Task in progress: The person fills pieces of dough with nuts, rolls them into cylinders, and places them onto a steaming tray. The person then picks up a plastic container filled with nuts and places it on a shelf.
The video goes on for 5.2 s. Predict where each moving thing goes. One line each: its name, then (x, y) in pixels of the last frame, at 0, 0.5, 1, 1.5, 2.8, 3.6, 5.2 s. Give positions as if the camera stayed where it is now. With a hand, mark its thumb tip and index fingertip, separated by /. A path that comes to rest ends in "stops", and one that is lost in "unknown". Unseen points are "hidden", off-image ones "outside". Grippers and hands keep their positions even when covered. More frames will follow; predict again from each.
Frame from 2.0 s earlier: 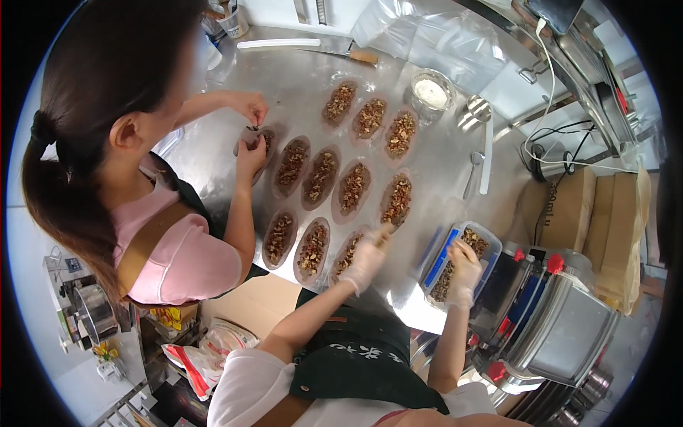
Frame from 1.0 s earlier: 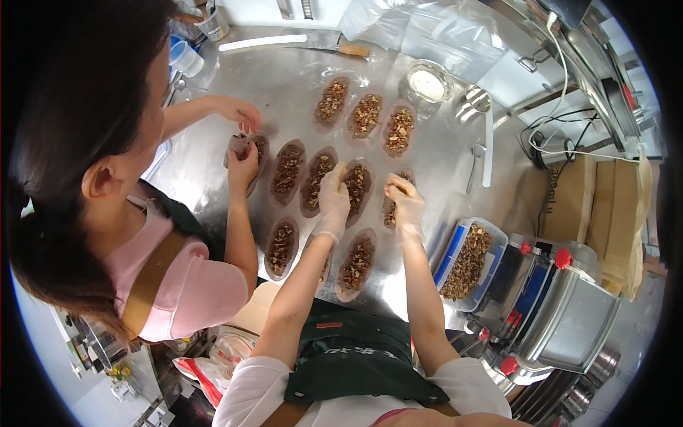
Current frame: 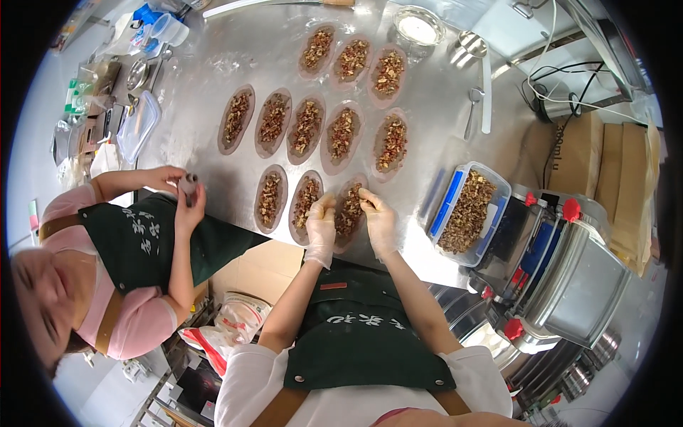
left hand: (330, 210)/(330, 195) (330, 208)/(330, 195) (336, 252)/(344, 246) (305, 239)/(300, 230) (310, 210)/(303, 196) (322, 210)/(310, 186) (330, 241)/(327, 227)
right hand: (363, 204)/(362, 191) (370, 196)/(369, 187) (363, 206)/(360, 196) (311, 231)/(308, 220) (347, 209)/(342, 200) (451, 220)/(455, 207) (364, 236)/(360, 230)

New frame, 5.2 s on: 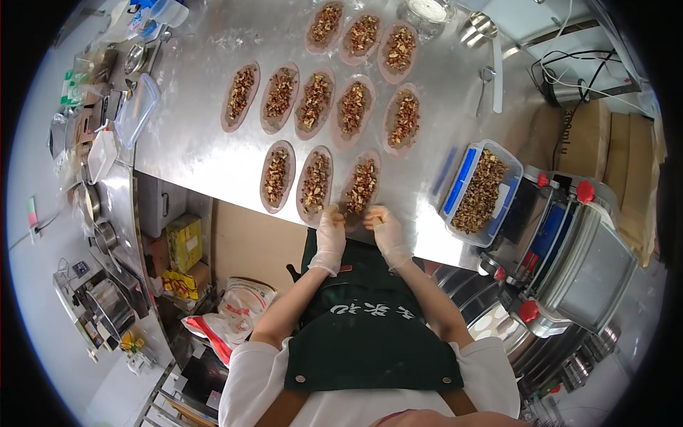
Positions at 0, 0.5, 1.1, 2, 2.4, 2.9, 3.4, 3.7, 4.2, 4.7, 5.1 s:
left hand: (339, 221)/(335, 206) (332, 221)/(328, 208) (343, 217)/(337, 204) (381, 136)/(378, 123) (363, 161)/(362, 150) (374, 156)/(374, 143) (373, 151)/(372, 141) (370, 149)/(369, 138) (354, 161)/(353, 151) (341, 176)/(342, 167) (344, 180)/(346, 170)
right hand: (374, 216)/(370, 209) (442, 206)/(443, 197) (475, 195)/(476, 189) (417, 119)/(418, 111) (466, 181)/(473, 170) (437, 149)/(438, 138) (408, 127)/(410, 120) (411, 132)/(411, 124) (417, 146)/(416, 135) (421, 144)/(421, 132) (394, 188)/(393, 175)

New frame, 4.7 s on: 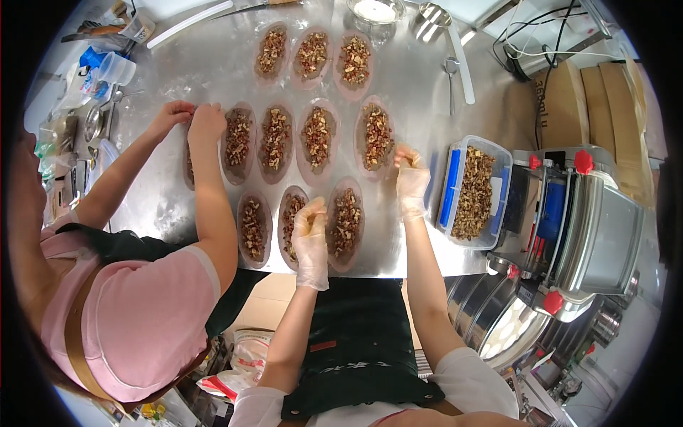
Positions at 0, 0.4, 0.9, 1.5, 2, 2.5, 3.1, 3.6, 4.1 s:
left hand: (321, 214)/(320, 204) (325, 217)/(325, 206) (328, 229)/(330, 217) (329, 252)/(326, 238) (330, 185)/(334, 171) (338, 186)/(346, 171) (342, 193)/(345, 181) (345, 201)/(349, 190) (345, 212)/(351, 197)
right hand: (398, 158)/(395, 145) (380, 212)/(376, 199) (365, 232)/(360, 221) (359, 249)/(350, 237) (360, 186)/(357, 175) (354, 186)/(355, 178) (352, 194)/(348, 186) (354, 200)/(352, 187) (353, 208)/(354, 195)

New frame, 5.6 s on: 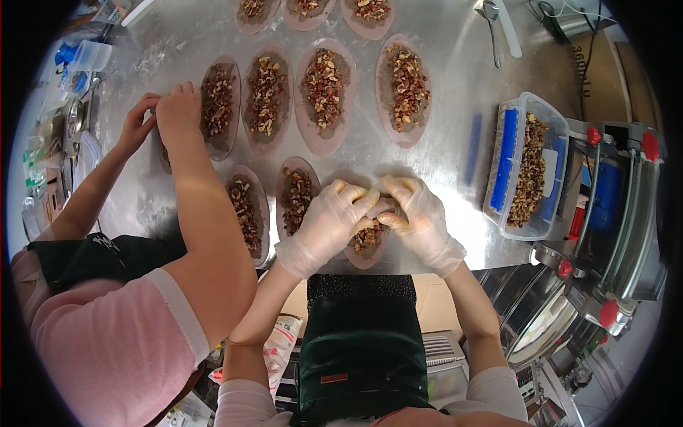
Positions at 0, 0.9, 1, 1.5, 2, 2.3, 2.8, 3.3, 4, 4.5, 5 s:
pink dough piece with nut filling: (370, 219) (364, 224) (365, 225) (369, 231) (362, 236) (362, 235) (370, 243) (372, 252) (366, 264) (364, 266) (361, 273)
left hand: (371, 224)/(381, 193) (336, 232)/(340, 202) (340, 234)/(341, 202) (359, 238)/(368, 199) (353, 260)/(342, 213) (363, 259)/(332, 212) (359, 259)/(364, 217) (357, 269)/(369, 233) (359, 280)/(369, 237) (353, 279)/(362, 240) (353, 275)/(362, 240)
right hand: (382, 216)/(384, 188) (379, 233)/(376, 200) (380, 232)/(376, 199) (378, 240)/(373, 210) (373, 250)/(372, 213) (374, 251)/(372, 217) (373, 255)/(372, 225) (374, 267)/(372, 232) (369, 276)/(366, 241) (364, 278)/(362, 245) (360, 277)/(355, 250)

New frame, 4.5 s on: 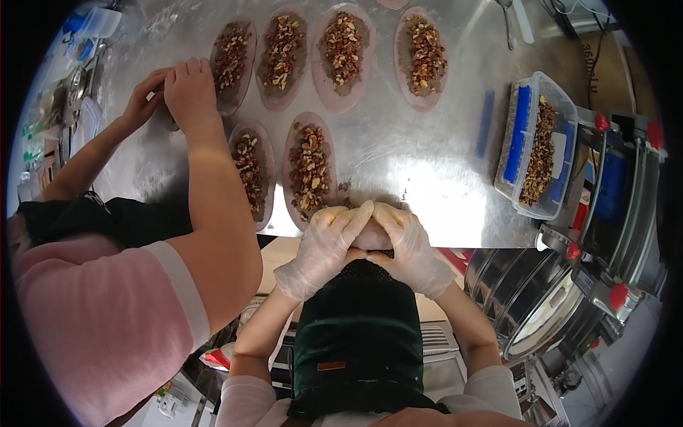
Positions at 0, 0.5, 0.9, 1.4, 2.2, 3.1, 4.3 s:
pink dough piece with nut filling: (372, 236) (368, 244) (393, 223) (427, 205) (533, 310) (548, 275) (549, 277)
left hand: (359, 251)/(372, 206) (359, 246)/(372, 205) (359, 254)/(336, 213) (417, 240)/(408, 199) (521, 321)/(528, 301) (539, 286)/(540, 268) (545, 293)/(547, 270)
right hand: (371, 250)/(371, 213) (366, 249)/(363, 219) (384, 233)/(398, 199) (422, 220)/(449, 187) (527, 315)/(541, 309) (545, 278)/(554, 273) (548, 289)/(556, 278)

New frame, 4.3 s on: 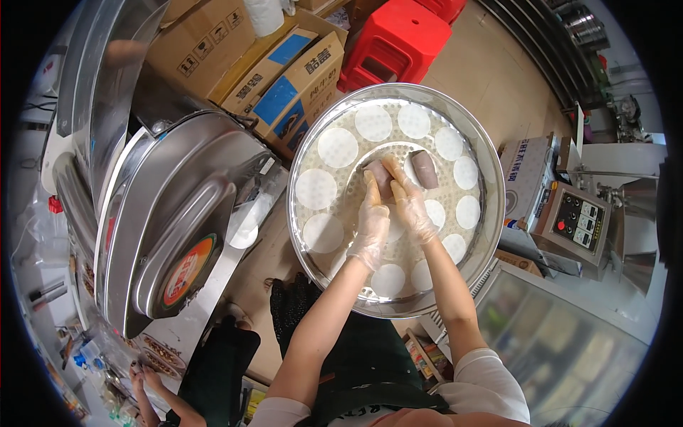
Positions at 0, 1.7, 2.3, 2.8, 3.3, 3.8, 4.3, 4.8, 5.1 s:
left hand: (390, 202)/(374, 171) (200, 362)/(184, 365) (195, 359)/(184, 360) (195, 357)/(182, 356) (194, 356)/(182, 355) (192, 357)/(180, 355) (185, 360)/(175, 356) (161, 300)/(148, 293) (146, 290)/(134, 285)
right hand: (397, 185)/(394, 160) (191, 348)/(173, 338) (184, 341)/(180, 339) (186, 342)/(179, 335) (184, 345)/(181, 342) (197, 340)/(189, 334) (179, 349)/(174, 344) (166, 276)/(142, 258) (157, 269)/(138, 251)

